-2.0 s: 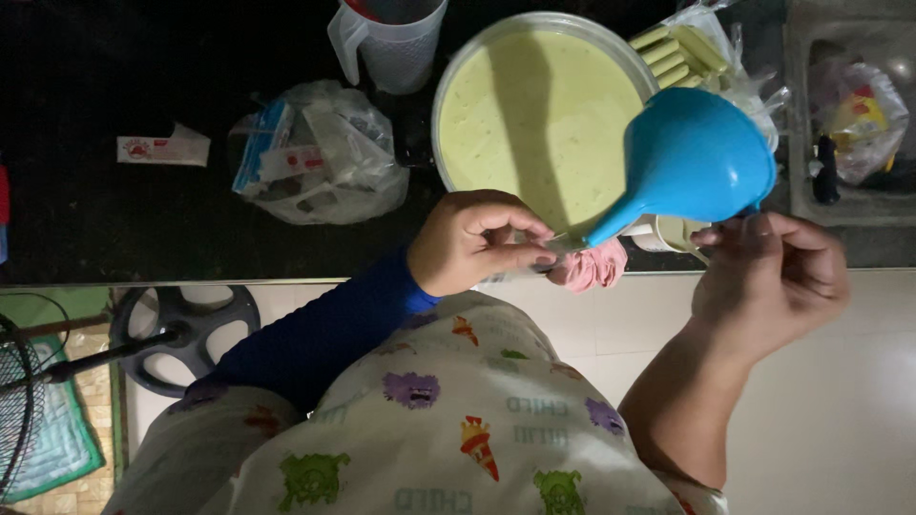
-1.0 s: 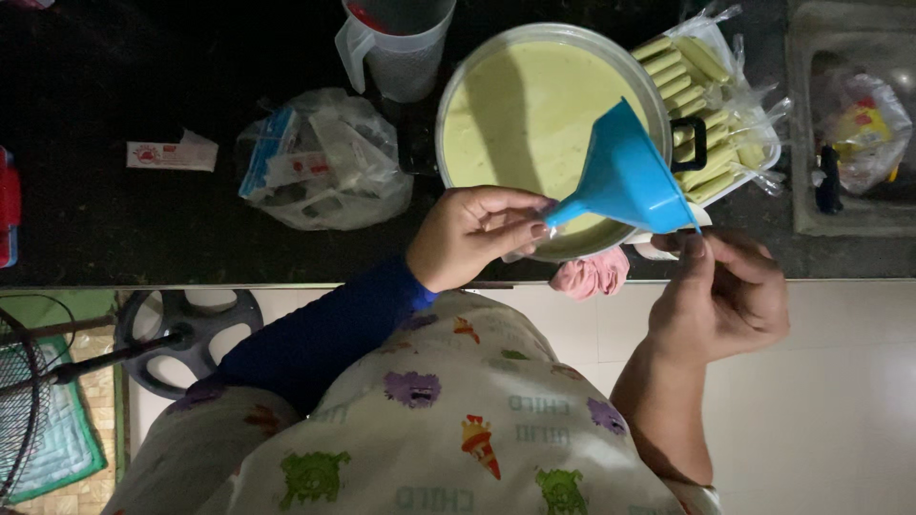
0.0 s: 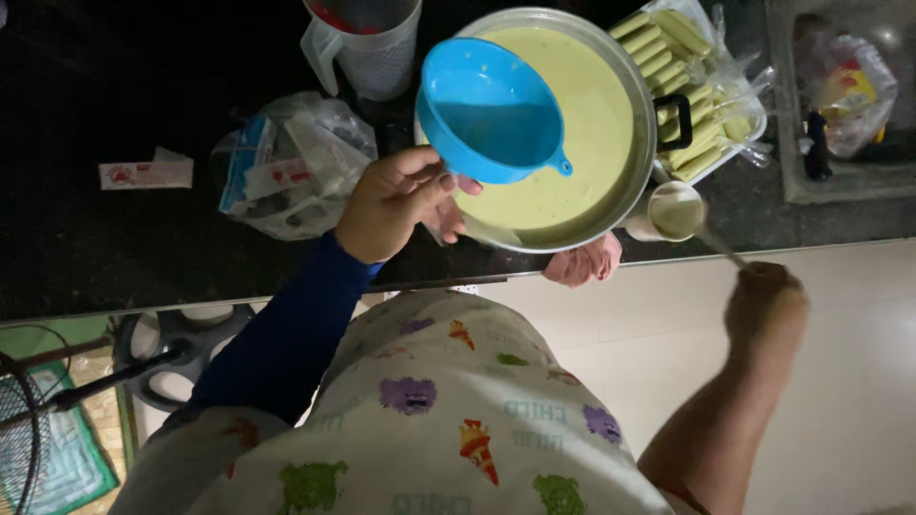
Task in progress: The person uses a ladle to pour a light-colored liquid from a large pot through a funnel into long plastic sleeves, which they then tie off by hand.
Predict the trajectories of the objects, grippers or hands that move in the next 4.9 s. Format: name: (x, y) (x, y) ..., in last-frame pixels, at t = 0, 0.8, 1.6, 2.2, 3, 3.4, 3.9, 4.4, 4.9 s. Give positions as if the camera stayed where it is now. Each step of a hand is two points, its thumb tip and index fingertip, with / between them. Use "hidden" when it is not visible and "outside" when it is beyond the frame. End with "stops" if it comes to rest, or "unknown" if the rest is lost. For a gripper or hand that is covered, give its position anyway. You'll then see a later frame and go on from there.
blue plastic funnel: (490, 114) (487, 112) (493, 112) (495, 104) (535, 74) (538, 73) (546, 70) (539, 58) (547, 70)
white plastic ladle: (694, 225) (592, 95) (585, 113) (639, 52) (639, 41) (650, 33) (663, 38) (663, 30) (721, 49)
left hand: (449, 177)/(466, 171) (442, 175)/(459, 167) (449, 176)/(465, 158) (451, 168)/(466, 152) (486, 139)/(498, 114) (490, 134)/(503, 98) (490, 129)/(504, 91) (484, 122)/(496, 83) (492, 130)/(499, 98)
right hand: (743, 271)/(744, 275) (624, 151)/(631, 139) (638, 162)/(645, 152) (766, 141)/(772, 123) (836, 183)/(827, 164) (839, 193)/(817, 175) (836, 236)/(834, 205) (831, 239)/(832, 223) (859, 257)/(834, 262)

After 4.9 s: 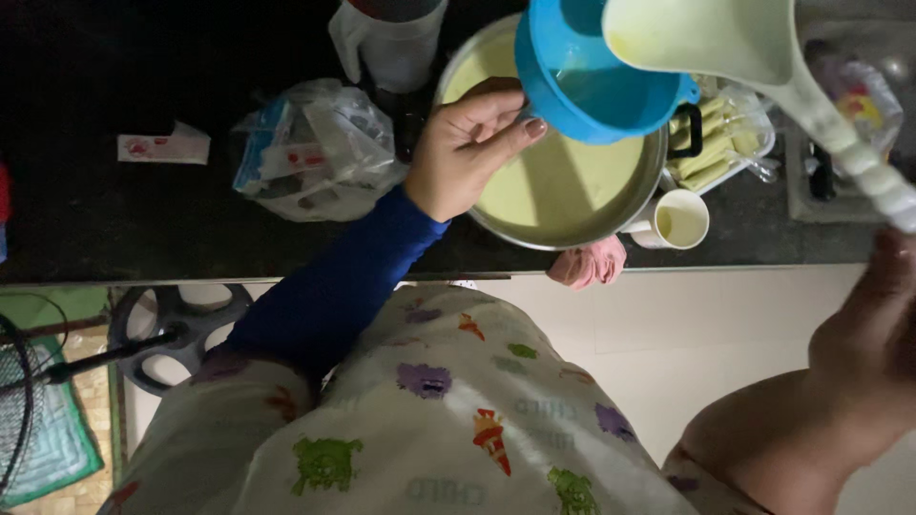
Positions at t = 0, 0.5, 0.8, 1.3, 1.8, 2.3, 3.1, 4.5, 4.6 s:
blue plastic funnel: (595, 74) (611, 80) (606, 78) (606, 94) (626, 119) (715, 94) (703, 226) (708, 202) (708, 202)
white plastic ladle: (766, 64) (739, 216) (691, 239) (722, 279) stops
long clear plastic sleeve: hidden hidden hidden hidden (546, 224) (563, 203) (571, 205) (561, 180) (563, 183)
left hand: (534, 131)/(543, 100) (548, 134)/(557, 105) (542, 135)/(553, 105) (536, 166)/(554, 138) (551, 205)/(572, 177) (556, 219)/(583, 174) (566, 213)/(595, 158) (558, 191)/(576, 191) (555, 196)/(575, 191)
right hand: (890, 277)/(863, 281) (789, 297)/(795, 287) (730, 288)/(729, 280) (721, 176)/(769, 157) (719, 154)/(735, 168) (798, 148)/(809, 156) (699, 234)/(726, 225) (572, 173)/(575, 164) (581, 173)/(584, 166)

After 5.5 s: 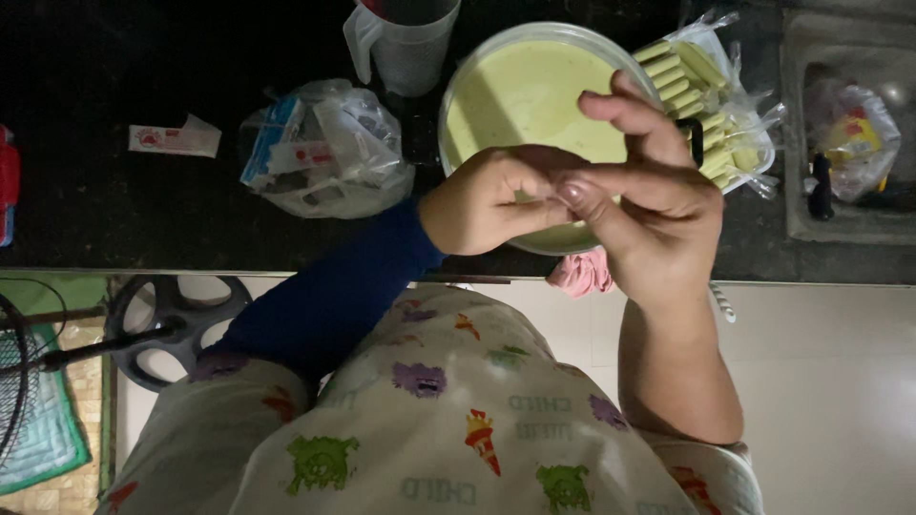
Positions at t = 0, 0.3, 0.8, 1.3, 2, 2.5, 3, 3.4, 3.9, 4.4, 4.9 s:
long clear plastic sleeve: (563, 200) (566, 197) (555, 204) (573, 193) (572, 210) (574, 217) (572, 201) (576, 215) (576, 218) (579, 222) (589, 236)
left hand: (569, 218)/(574, 213) (564, 227)/(576, 223) (559, 234)/(592, 209) (563, 193)/(578, 220) (563, 211)/(579, 239) (563, 218)/(588, 237) (564, 204)/(581, 208) (565, 223)/(567, 247) (566, 223)/(579, 244) (571, 227)/(587, 248) (573, 243)/(596, 257)
right hand: (566, 199)/(571, 187) (591, 181)/(599, 163) (601, 171)/(610, 153) (624, 131)/(627, 124) (692, 215)/(659, 104) (610, 218)/(591, 209) (575, 194)/(583, 191) (609, 194)/(614, 189) (648, 201)/(629, 176) (634, 220)/(612, 170) (619, 225)/(594, 196)

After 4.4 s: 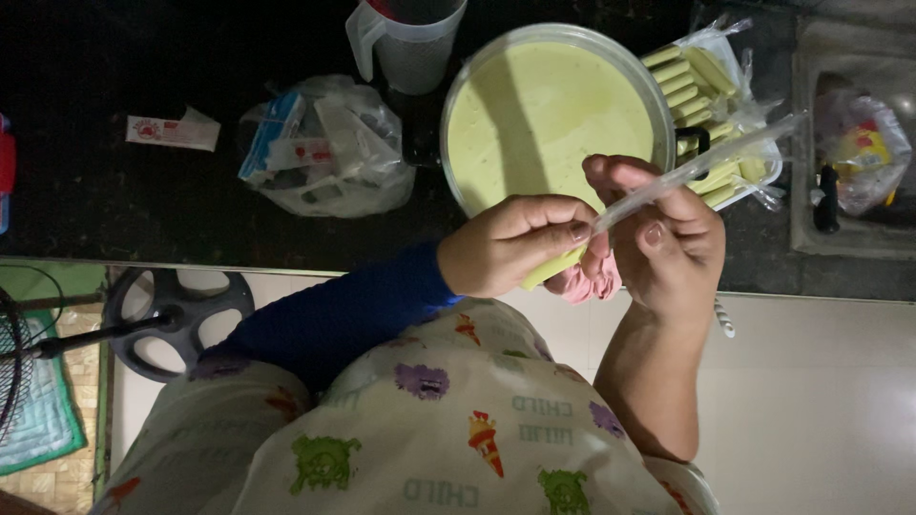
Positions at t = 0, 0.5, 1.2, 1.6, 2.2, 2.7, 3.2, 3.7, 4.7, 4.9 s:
long clear plastic sleeve: (593, 229) (602, 243) (603, 227) (606, 231) (585, 240) (536, 166) (537, 171) (514, 250) (556, 218) (557, 225)
left hand: (584, 233)/(598, 256) (585, 250)/(607, 265) (597, 221)/(622, 241) (611, 212)/(631, 224) (600, 222)/(623, 216) (523, 136)/(544, 132) (525, 146)/(534, 146) (534, 226)/(543, 246) (532, 182)/(511, 182) (641, 255)/(643, 250)
right hand: (648, 230)/(628, 178) (633, 234)/(609, 203) (632, 205)/(639, 208) (650, 196)/(656, 196) (659, 176)/(669, 174) (523, 245)/(522, 239) (528, 245)/(556, 208) (580, 204)/(602, 189) (572, 231)/(565, 250) (576, 283)/(562, 310)

